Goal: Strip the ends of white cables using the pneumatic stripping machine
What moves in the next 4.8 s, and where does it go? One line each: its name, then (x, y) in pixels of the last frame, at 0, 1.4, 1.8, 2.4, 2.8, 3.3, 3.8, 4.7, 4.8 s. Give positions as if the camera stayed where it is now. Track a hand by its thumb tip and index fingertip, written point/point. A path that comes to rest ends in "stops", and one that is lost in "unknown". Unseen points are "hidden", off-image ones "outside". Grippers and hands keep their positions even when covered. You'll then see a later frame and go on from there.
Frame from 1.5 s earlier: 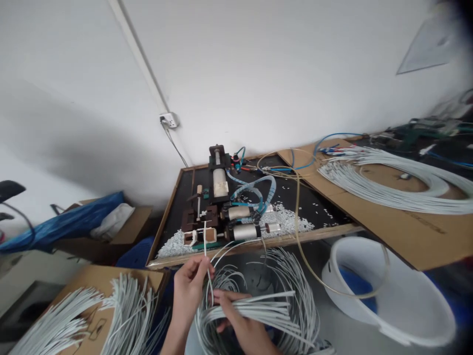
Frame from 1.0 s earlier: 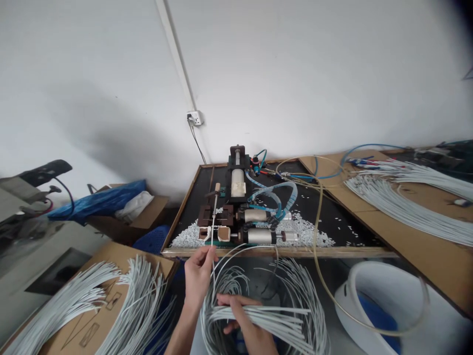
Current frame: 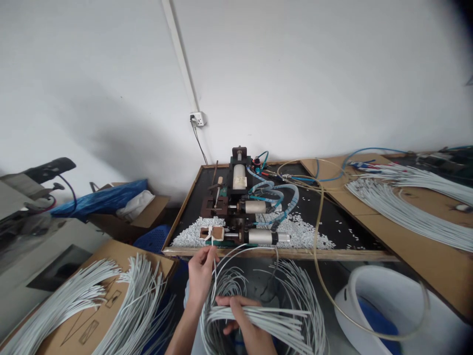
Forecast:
coiled bundle of white cables: (268, 319) (272, 319) (269, 319) (265, 313) (265, 312) (268, 313) (267, 313) (267, 310) (267, 309)
left hand: (215, 247)/(217, 253) (254, 314)/(260, 310) (246, 288)/(250, 300) (213, 249)/(216, 258) (210, 248)/(212, 255) (215, 247)/(217, 255) (214, 246)/(216, 256) (213, 240)/(215, 252) (213, 241)/(216, 251)
right hand: (231, 294)/(219, 300) (232, 293)/(229, 283) (225, 303)/(225, 291) (233, 291)/(224, 288) (231, 290)/(220, 294) (234, 291)/(224, 293) stops

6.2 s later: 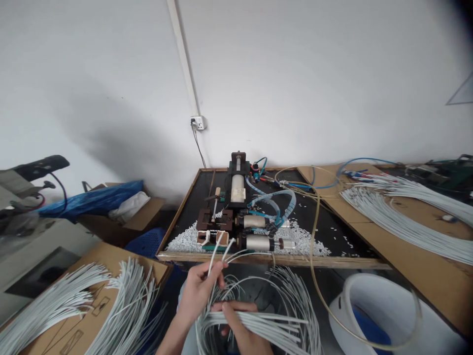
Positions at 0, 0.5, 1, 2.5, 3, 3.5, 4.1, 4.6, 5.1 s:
left hand: (222, 263)/(225, 284) (211, 244)/(213, 253) (213, 241)/(214, 259) (226, 277)/(227, 273) (215, 266)/(216, 268) (212, 265)/(213, 268) (218, 276)/(225, 280) (224, 282)/(226, 298) (206, 278)/(208, 257)

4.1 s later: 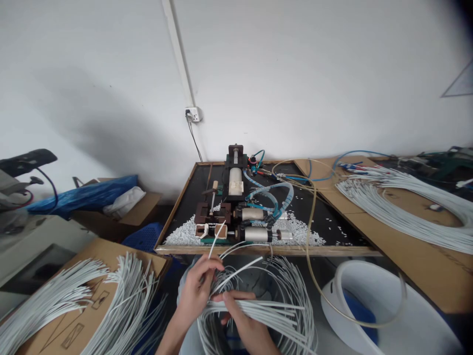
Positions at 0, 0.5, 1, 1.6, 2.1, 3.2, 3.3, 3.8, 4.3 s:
coiled bundle of white cables: (262, 314) (263, 313) (261, 313) (261, 319) (258, 324) (256, 316) stops
left hand: (217, 268)/(224, 271) (224, 273)/(226, 289) (205, 270)/(207, 250) (225, 280)/(228, 289) (222, 271)/(219, 272) (214, 253)/(214, 257) (215, 253)/(215, 257) (212, 248)/(213, 253) (211, 247)/(212, 252)
right hand: (228, 291)/(217, 299) (228, 292)/(219, 299) (226, 293)/(216, 300) (222, 294)/(217, 312) unknown

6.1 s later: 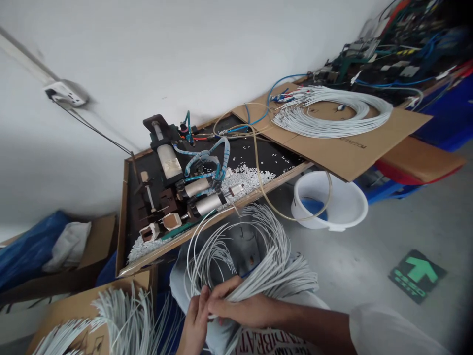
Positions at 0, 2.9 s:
coiled bundle of white cables: (253, 283) (220, 307)
left hand: (205, 297)/(209, 288) (180, 341)/(186, 351)
right hand: (207, 305)/(201, 317) (235, 272)/(234, 267)

